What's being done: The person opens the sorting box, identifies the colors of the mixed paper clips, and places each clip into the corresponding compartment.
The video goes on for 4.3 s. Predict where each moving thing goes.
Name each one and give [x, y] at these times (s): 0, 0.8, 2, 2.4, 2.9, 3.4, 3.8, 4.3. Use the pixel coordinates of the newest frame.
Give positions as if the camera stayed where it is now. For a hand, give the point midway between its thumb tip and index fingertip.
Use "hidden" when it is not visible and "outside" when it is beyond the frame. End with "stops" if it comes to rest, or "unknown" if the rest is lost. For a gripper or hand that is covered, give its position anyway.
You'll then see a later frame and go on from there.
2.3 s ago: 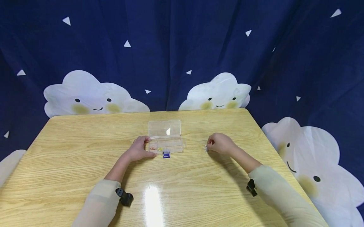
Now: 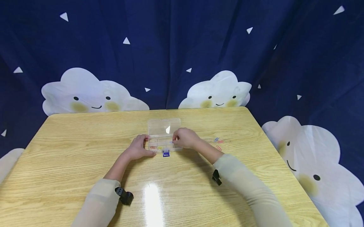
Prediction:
right hand: [175, 143] [172, 142] [193, 137] [202, 137] [212, 137] [217, 139] stops

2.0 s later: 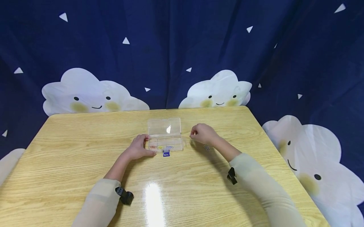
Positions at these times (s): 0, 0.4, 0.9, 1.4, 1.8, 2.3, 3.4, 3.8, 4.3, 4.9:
blue paper clip: [216, 140] [216, 140] [216, 140] [216, 140] [216, 140] [216, 140] [214, 135] [212, 137] [205, 137] [195, 138]
right hand: [193, 137] [202, 137] [212, 137] [217, 138] [219, 138] [219, 139] [217, 136] [215, 137] [208, 138] [198, 139]

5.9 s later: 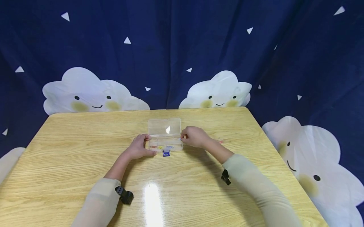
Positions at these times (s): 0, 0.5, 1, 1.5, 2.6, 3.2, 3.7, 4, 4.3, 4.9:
blue paper clip: [180, 139] [173, 142] [171, 148] stops
pink paper clip: [221, 141] [221, 141] [221, 141] hidden hidden [220, 142] [219, 141] [219, 140] [216, 140] [207, 140]
right hand: [184, 140] [177, 143] [175, 143] [187, 139] [221, 141] [223, 143] [222, 142] [221, 141] [218, 141] [209, 139]

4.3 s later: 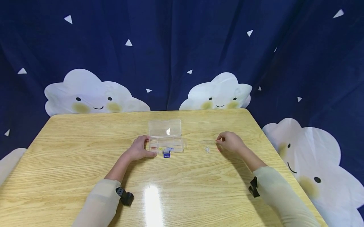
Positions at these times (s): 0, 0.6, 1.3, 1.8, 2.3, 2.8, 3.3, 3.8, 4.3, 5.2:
pink paper clip: [216, 141] [207, 141] [199, 140] [192, 141] [183, 142] [178, 144] stops
right hand: [218, 142] [209, 140] [200, 139] [193, 140] [185, 142] [180, 143] [185, 142] [197, 141] [208, 143] [222, 150]

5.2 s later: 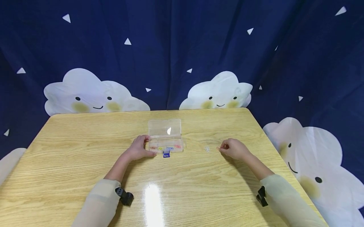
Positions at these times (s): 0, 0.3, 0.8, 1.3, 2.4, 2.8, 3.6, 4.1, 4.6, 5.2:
pink paper clip: [220, 149] [219, 149] [213, 145] [195, 142] [178, 145] stops
right hand: [222, 150] [222, 150] [215, 145] [198, 142] [180, 145] [184, 144] [202, 144] [211, 147] stops

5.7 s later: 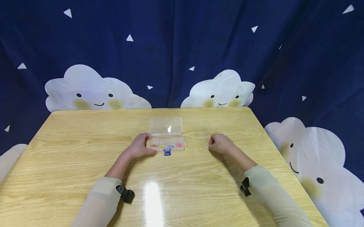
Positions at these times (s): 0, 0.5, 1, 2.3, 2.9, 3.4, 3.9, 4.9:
white paper clip: [209, 145] [202, 141] [194, 138] [180, 138] hidden hidden hidden hidden
right hand: [212, 146] [204, 141] [196, 139] [183, 136] [193, 137] [203, 142] [210, 148] [210, 147]

